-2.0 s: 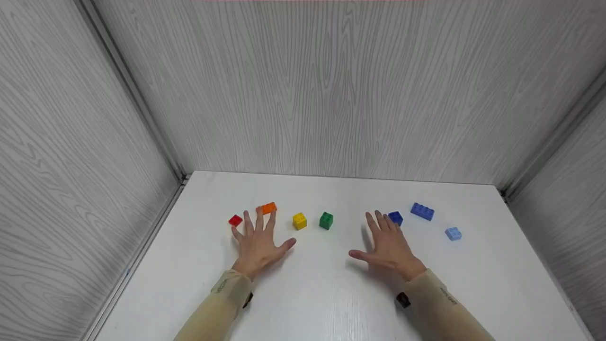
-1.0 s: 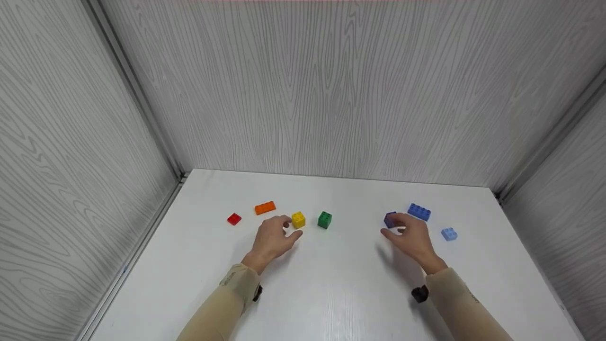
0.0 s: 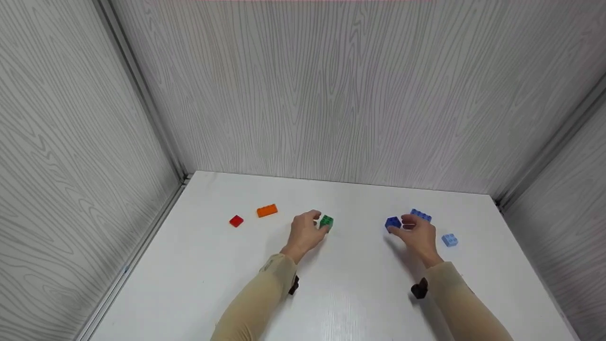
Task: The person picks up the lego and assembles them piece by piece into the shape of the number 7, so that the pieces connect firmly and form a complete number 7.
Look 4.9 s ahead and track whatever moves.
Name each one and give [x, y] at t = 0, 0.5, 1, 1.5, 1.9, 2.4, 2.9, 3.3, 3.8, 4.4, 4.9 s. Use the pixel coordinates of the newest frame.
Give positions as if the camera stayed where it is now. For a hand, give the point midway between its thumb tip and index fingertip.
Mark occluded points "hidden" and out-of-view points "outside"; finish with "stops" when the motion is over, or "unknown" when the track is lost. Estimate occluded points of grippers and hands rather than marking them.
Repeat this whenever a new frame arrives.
green square brick: [327, 223] [330, 222] [330, 223] [330, 225] [329, 226] [329, 229] [328, 232] [332, 234] [336, 238] [347, 242] [352, 247]
dark blue square brick: [393, 224] [392, 224] [391, 224] [389, 227] [385, 230] [376, 237] [367, 241] [360, 246] [354, 253] [352, 258] [352, 261]
left hand: [322, 215] [329, 217] [328, 218] [327, 219] [325, 221] [326, 223] [325, 225] [329, 227] [333, 230] [344, 234] [350, 239]
right hand: [391, 218] [389, 219] [390, 219] [387, 220] [384, 223] [375, 229] [366, 233] [360, 238] [354, 244] [351, 250] [350, 250]

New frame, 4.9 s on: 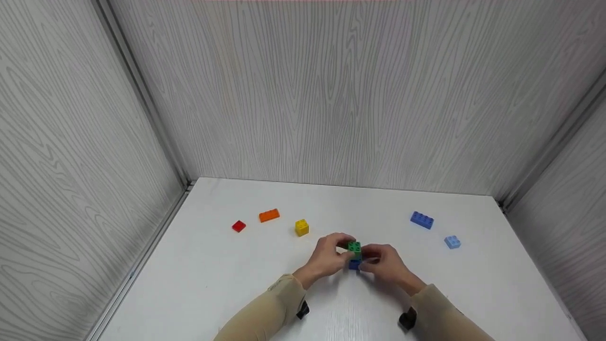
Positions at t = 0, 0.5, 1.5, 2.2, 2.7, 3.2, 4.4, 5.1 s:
left hand: [352, 242] [354, 245] [352, 248] [322, 242] [301, 224] [299, 220] [299, 220] [309, 222]

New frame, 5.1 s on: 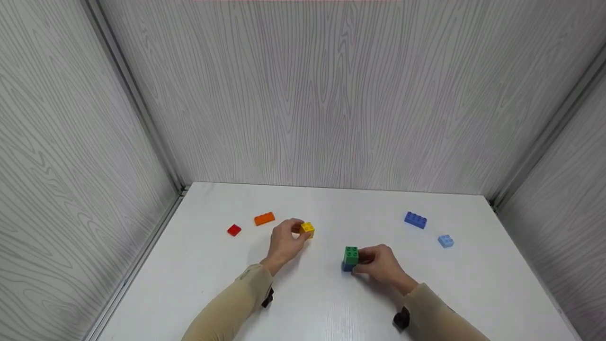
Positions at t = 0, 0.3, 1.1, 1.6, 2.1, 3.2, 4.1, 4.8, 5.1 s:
yellow square brick: [307, 230] [313, 230] [327, 233] [333, 234] [338, 237] [350, 244] stops
left hand: [304, 224] [310, 224] [323, 225] [330, 228] [335, 230] [347, 237] [349, 239] stops

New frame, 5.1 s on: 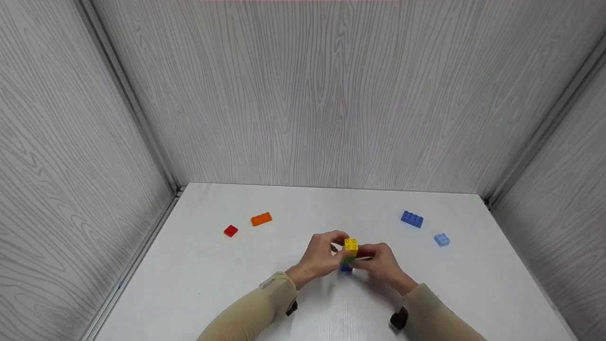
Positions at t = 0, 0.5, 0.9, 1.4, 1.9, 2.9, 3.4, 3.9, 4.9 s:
left hand: [348, 241] [348, 244] [347, 244] [346, 244] [324, 245] [285, 231] [270, 218] [258, 212] [257, 213]

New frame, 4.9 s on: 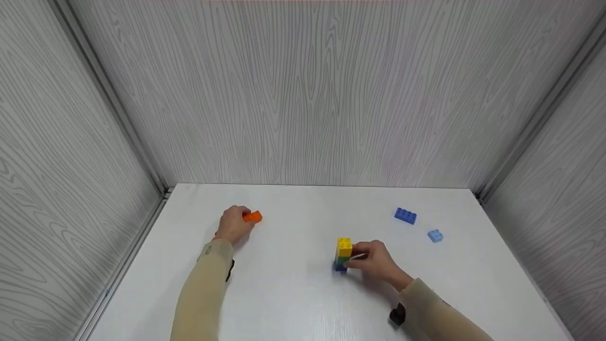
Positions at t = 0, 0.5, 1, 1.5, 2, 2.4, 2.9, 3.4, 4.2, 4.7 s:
orange rectangular brick: [252, 217] [252, 215] [261, 219] [270, 223] [286, 230] [297, 233] [309, 236] [320, 239] [333, 240] [338, 241]
left hand: [248, 214] [249, 212] [258, 215] [269, 220] [284, 226] [296, 229] [307, 232] [318, 236] [333, 237] [338, 238]
right hand: [340, 252] [339, 251] [340, 251] [340, 251] [340, 251] [340, 251] [339, 251] [339, 251] [338, 249] [340, 235]

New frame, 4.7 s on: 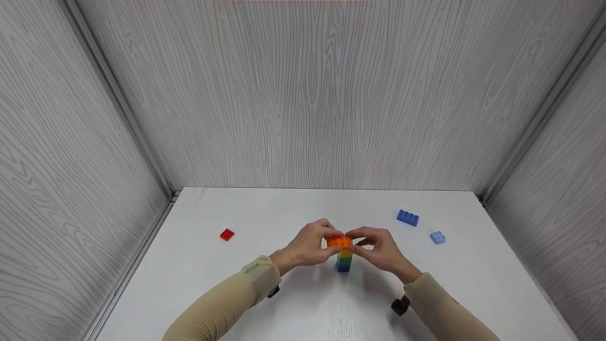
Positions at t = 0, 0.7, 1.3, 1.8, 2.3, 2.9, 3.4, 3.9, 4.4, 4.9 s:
left hand: [340, 239] [341, 240] [338, 239] [330, 239] [306, 233] [278, 227] [254, 224] [232, 222] [221, 224] [224, 228]

